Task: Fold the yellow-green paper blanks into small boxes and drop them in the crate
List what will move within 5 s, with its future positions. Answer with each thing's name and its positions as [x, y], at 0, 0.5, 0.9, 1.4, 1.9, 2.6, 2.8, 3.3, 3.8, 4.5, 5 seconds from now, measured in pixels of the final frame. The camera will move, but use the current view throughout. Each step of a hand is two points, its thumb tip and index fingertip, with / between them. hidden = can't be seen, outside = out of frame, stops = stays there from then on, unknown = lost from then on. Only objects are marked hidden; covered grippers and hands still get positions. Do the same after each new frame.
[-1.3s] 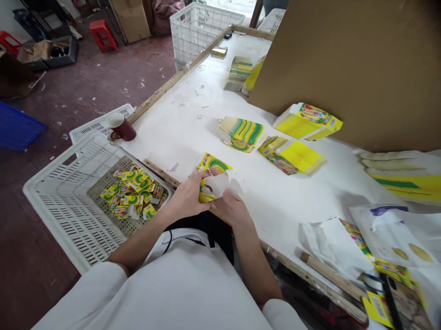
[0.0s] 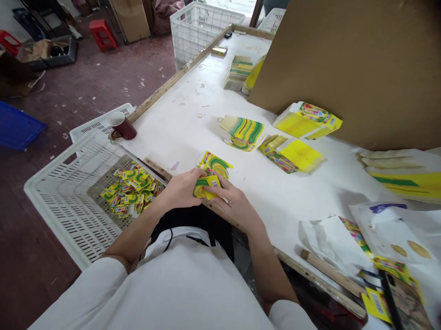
yellow-green paper box: [205, 187] [150, 171] hidden hidden hidden hidden hidden hidden hidden hidden hidden
yellow-green paper box: [215, 165] [213, 169] [209, 171] [201, 172] [201, 183] [208, 183] [214, 182] [206, 186] [150, 170] hidden hidden
yellow-green paper box: hidden hidden hidden [212, 164] [212, 164] [212, 164] [212, 164] [212, 164] [212, 169] [193, 173] [211, 175]
left hand: [200, 196]/[205, 178] [163, 183]/[155, 163] [206, 193]/[201, 177] [195, 170]/[202, 162] [206, 202]/[199, 156] [210, 197]/[211, 174] [207, 193]/[208, 172] [202, 195]/[207, 176] [159, 182]/[149, 163] [193, 170]/[206, 163] [195, 172]/[203, 163]
right hand: [208, 197]/[200, 188] [220, 182]/[225, 167] [214, 186]/[222, 171] [204, 189]/[207, 177] [218, 188]/[209, 183] [207, 194]/[208, 171] [221, 186]/[223, 166] [215, 196]/[206, 187] [220, 180]/[226, 166] [193, 204]/[202, 180] [210, 185]/[216, 183]

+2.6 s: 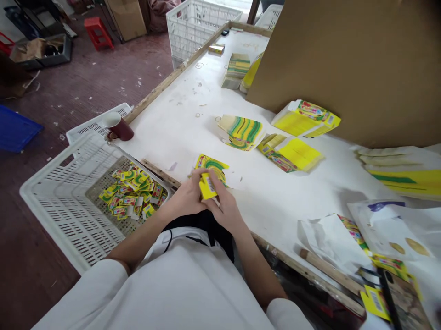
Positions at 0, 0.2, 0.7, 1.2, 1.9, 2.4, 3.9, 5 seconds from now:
yellow-green paper box: [207, 185] [213, 184] [205, 188] [148, 172] hidden hidden hidden hidden
yellow-green paper box: [212, 166] [212, 166] [212, 166] [211, 170] [191, 176] [209, 177] [212, 195] [211, 184]
left hand: [210, 198]/[210, 175] [206, 195]/[207, 173] [201, 196]/[206, 177] [158, 183]/[148, 164] [191, 172]/[204, 164] [193, 175]/[202, 165] [215, 208]/[221, 181] [205, 196]/[209, 173]
right hand: [206, 196]/[207, 172] [220, 187]/[222, 167] [214, 197]/[205, 189] [219, 181]/[225, 166] [192, 206]/[201, 182] [209, 187]/[215, 185] [215, 187]/[208, 172] [218, 188]/[216, 172]

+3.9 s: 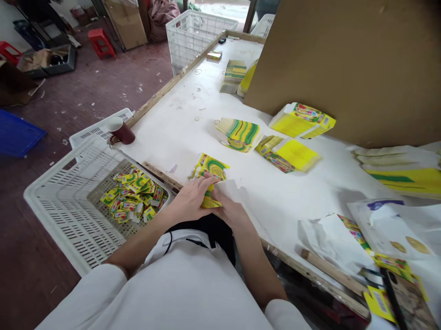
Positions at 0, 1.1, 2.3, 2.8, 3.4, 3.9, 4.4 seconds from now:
yellow-green paper box: [210, 194] [210, 184] [141, 163] [141, 163] hidden hidden hidden
yellow-green paper box: [212, 167] [212, 167] [200, 172] [196, 167] [196, 165] [185, 168] [197, 173]
left hand: [215, 208]/[219, 181] [205, 196]/[207, 174] [192, 183]/[188, 161] [178, 170]/[167, 153] unknown
right hand: [213, 187]/[207, 173] [217, 189]/[214, 173] [210, 179]/[202, 163] [208, 177]/[209, 158] [205, 177]/[208, 165] [187, 196]/[195, 177] [210, 178]/[206, 178]

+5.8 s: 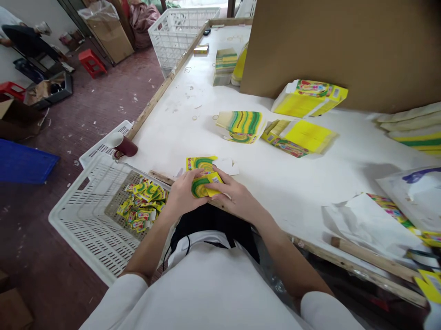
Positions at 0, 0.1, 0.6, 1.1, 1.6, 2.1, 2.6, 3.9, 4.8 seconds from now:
yellow-green paper box: [201, 164] [201, 164] [202, 168] [194, 174] [191, 174] [199, 176] [212, 184] [149, 183] hidden
yellow-green paper box: hidden hidden hidden hidden [203, 163] [203, 163] [203, 163] [202, 167] [198, 184]
left hand: [209, 195]/[205, 172] [209, 194]/[207, 171] [167, 191]/[155, 177] [183, 169]/[193, 159] [165, 171]/[190, 163] [178, 172]/[185, 160] [217, 198]/[213, 168] [163, 190]/[147, 174] [187, 178]/[190, 175]
right hand: [212, 195]/[203, 185] [210, 194]/[203, 187] [213, 175]/[211, 161] [204, 187]/[205, 173] [198, 190]/[197, 174] [212, 182]/[205, 180] [217, 179]/[216, 159] [212, 176]/[212, 162] [205, 187]/[202, 181]

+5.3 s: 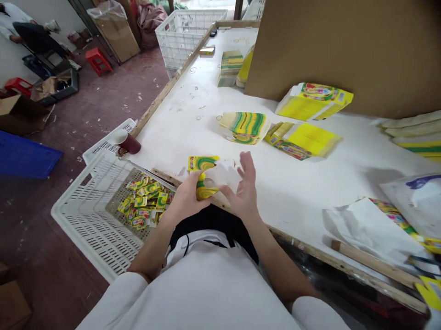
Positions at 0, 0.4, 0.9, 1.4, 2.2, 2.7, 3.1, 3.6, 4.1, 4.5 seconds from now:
yellow-green paper box: [207, 186] [210, 185] [204, 182] [196, 183] [194, 183] [198, 177] [168, 180] hidden hidden hidden
yellow-green paper box: [203, 163] [203, 163] [203, 163] [203, 163] [203, 163] [203, 163] [203, 163] [198, 169] [194, 172] [202, 181]
left hand: [212, 196]/[207, 171] [212, 198]/[211, 177] [202, 194]/[204, 175] [195, 194]/[194, 174] [194, 194]/[192, 174] [190, 180]/[181, 173] [160, 184]/[155, 178] [187, 184]/[175, 165] [172, 170]/[191, 165] [193, 171]/[192, 171]
right hand: [215, 187]/[229, 158] [212, 190]/[207, 166] [217, 191]/[207, 182] [205, 190]/[198, 184] [203, 190]/[195, 181] [208, 185]/[203, 179] [207, 181]/[214, 159] [211, 182]/[211, 164] [202, 186]/[202, 173] [209, 183]/[206, 184]

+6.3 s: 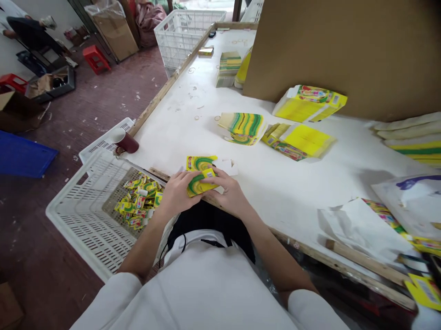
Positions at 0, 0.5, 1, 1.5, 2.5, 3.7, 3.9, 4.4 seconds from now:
yellow-green paper box: [202, 162] [204, 163] [191, 177] [201, 175] [210, 184] [203, 181] [167, 178] hidden
yellow-green paper box: hidden hidden [206, 161] [206, 161] [206, 161] [206, 161] [206, 161] [196, 168]
left hand: [201, 192]/[202, 174] [177, 185]/[165, 170] [180, 170]/[190, 163] [198, 175]/[197, 163] [215, 196]/[211, 171] [204, 190]/[201, 174] [172, 189]/[164, 175] [193, 184]/[187, 168]
right hand: [205, 191]/[203, 177] [212, 175]/[213, 161] [195, 194]/[197, 178] [209, 182]/[201, 174] [215, 182]/[229, 154] [207, 188]/[206, 175] [208, 180]/[215, 158] [206, 185]/[211, 166]

